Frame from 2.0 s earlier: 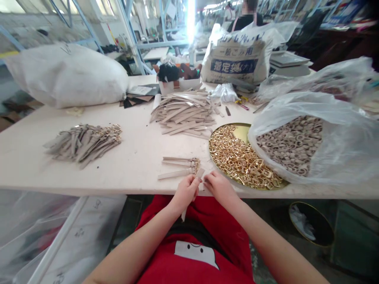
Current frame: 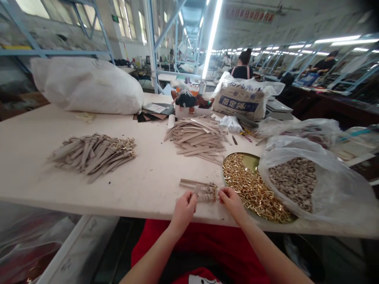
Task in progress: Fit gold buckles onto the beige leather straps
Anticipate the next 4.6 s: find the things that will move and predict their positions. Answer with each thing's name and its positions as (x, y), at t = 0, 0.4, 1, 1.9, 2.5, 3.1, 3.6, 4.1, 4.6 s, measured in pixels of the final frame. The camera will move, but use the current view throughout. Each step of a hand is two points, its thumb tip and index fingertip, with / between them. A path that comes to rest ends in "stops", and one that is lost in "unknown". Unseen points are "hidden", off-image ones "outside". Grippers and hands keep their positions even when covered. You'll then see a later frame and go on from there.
beige leather strap with gold buckle: (203, 192) (198, 192) (211, 208) (229, 212) (228, 211) (230, 224) (232, 233) (230, 236) (230, 243)
left hand: (196, 195)/(197, 202) (195, 195)/(196, 202) (210, 211)/(210, 221) (228, 209)/(225, 214) (229, 218)/(227, 212) (234, 226)/(228, 228) (239, 235)/(234, 240) (236, 241)/(234, 246) (236, 239)/(235, 249)
right hand: (218, 192)/(220, 194) (208, 191)/(207, 189) (217, 206)/(215, 203) (234, 208)/(229, 206) (233, 204)/(237, 211) (236, 219)/(234, 222) (237, 229)/(236, 232) (234, 236)/(232, 239) (236, 239)/(234, 242)

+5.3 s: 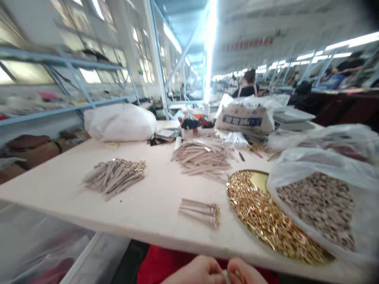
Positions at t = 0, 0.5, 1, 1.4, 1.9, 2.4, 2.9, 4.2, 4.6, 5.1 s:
beige leather strap with gold buckle: (226, 275) (223, 263) (221, 253) (208, 211) hidden hidden hidden hidden hidden hidden
small bunch of buckled beige straps: (200, 212) (200, 212) (200, 212) (200, 212) (194, 200) (144, 178) (148, 177) hidden hidden hidden
beige leather strap: hidden hidden hidden hidden hidden hidden (205, 178) (231, 250) (229, 253) (229, 236)
beige leather strap: hidden hidden hidden hidden hidden hidden (212, 171) (207, 181) stops
small beige keeper loop: hidden hidden hidden hidden hidden hidden hidden hidden (307, 206) (244, 213)

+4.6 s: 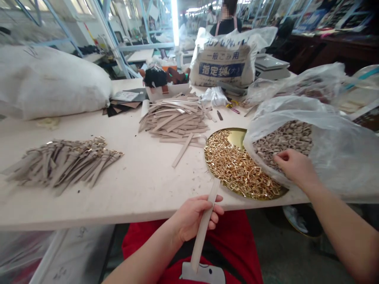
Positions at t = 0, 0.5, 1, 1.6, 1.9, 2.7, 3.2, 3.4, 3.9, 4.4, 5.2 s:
beige leather strap: (205, 224) (205, 207) (204, 204) (206, 194) (199, 184) (192, 184) (198, 193) (199, 197) (197, 198) (199, 204) (202, 204)
gold buckle: hidden hidden hidden hidden hidden (203, 194) (207, 183) (204, 188) (196, 202) (197, 209) (198, 203)
small beige keeper loop: (275, 158) (220, 181) (214, 195) (202, 196) hidden hidden hidden hidden hidden hidden hidden
left hand: (214, 208)/(221, 200) (210, 205)/(215, 209) (201, 210)/(206, 218) (204, 194)/(203, 192) (197, 185)/(199, 196) (198, 191)/(197, 196) (194, 197)/(197, 203) (196, 202)/(196, 211) (200, 199)/(199, 207) (200, 208)/(196, 215) (201, 207)/(195, 212)
right hand: (275, 158)/(277, 157) (223, 179)/(220, 177) (215, 195)/(215, 190) (201, 199)/(198, 198) (219, 166)/(219, 165) (202, 206)/(196, 187) (210, 183)/(211, 179) (207, 187)/(206, 183) (202, 195)/(200, 197) (199, 203)/(198, 204) (204, 207)/(203, 212)

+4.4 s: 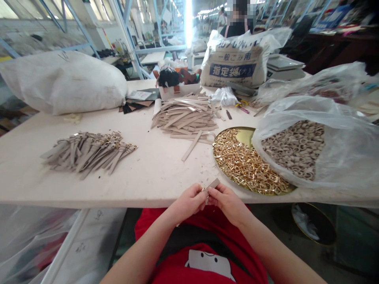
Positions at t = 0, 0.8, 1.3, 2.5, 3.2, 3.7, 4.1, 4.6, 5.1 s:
beige leather strap: (208, 190) (208, 191) (221, 178) (204, 189) (214, 198) (213, 193) (213, 197) (216, 204) (215, 206)
gold buckle: (205, 194) (206, 190) hidden (201, 188) (215, 188) (221, 183) (224, 190) (230, 200) (227, 206)
left hand: (209, 193)/(205, 199) (210, 193)/(204, 198) (221, 178)/(218, 186) (207, 192)/(205, 185) (214, 192)/(211, 193) (215, 196)/(215, 198) (216, 202)/(214, 196) (216, 207)/(214, 208) (216, 209)/(216, 210)
right hand: (208, 189)/(207, 191) (212, 193)/(211, 198) (273, 147)/(271, 148) (219, 191)/(216, 193) (215, 193)/(215, 192) (220, 182)/(220, 187) (217, 191)/(218, 190) (222, 200)/(223, 201) (220, 207)/(220, 207)

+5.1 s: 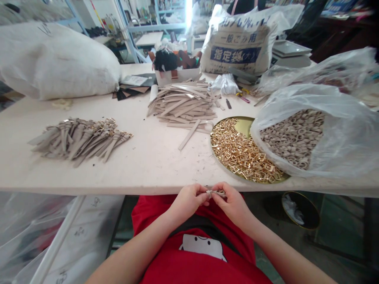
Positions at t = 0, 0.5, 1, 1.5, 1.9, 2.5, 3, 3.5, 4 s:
beige leather strap: (210, 193) (210, 196) (209, 200) (211, 197) (207, 182) (189, 167) stops
beige leather strap: (189, 135) (189, 135) (189, 135) (189, 135) (189, 135) (190, 132) (198, 137) (199, 157) (185, 167)
gold buckle: (221, 192) (221, 195) (219, 199) (216, 188) (214, 180) (209, 171) (206, 165) stops
left hand: (210, 195)/(210, 197) (209, 198)/(208, 200) (213, 202)/(211, 207) (213, 200)/(211, 206) (205, 181)/(204, 189) (194, 146)/(189, 151) (192, 142)/(190, 142) (195, 171)/(197, 155) (181, 170)/(182, 168)
right hand: (214, 194)/(214, 194) (215, 194)/(213, 195) (214, 198)/(213, 200) (216, 191)/(213, 193) (212, 180)/(208, 176) (197, 168)/(196, 159) (218, 158)/(216, 150) unknown

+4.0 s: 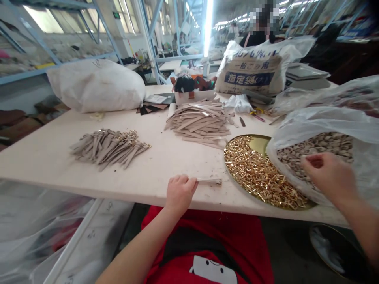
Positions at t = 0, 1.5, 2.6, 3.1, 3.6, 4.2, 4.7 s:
beige leather strap: (198, 181) (218, 202) (216, 213) (220, 210) (220, 216) (226, 209) (219, 202)
small beige keeper loop: (304, 160) (230, 196) (225, 198) (228, 195) (228, 198) (240, 201) (239, 196)
left hand: (196, 183)/(196, 182) (219, 205)/(218, 207) (224, 210)/(221, 191) (226, 204)/(230, 194) (229, 209)/(234, 199) (224, 213)/(224, 227) (218, 209)/(221, 210)
right hand: (298, 162)/(299, 158) (229, 196)/(227, 194) (228, 195)/(226, 195) (229, 191)/(227, 192) (229, 194)/(228, 195) (241, 200)/(241, 198) (242, 197)/(240, 192)

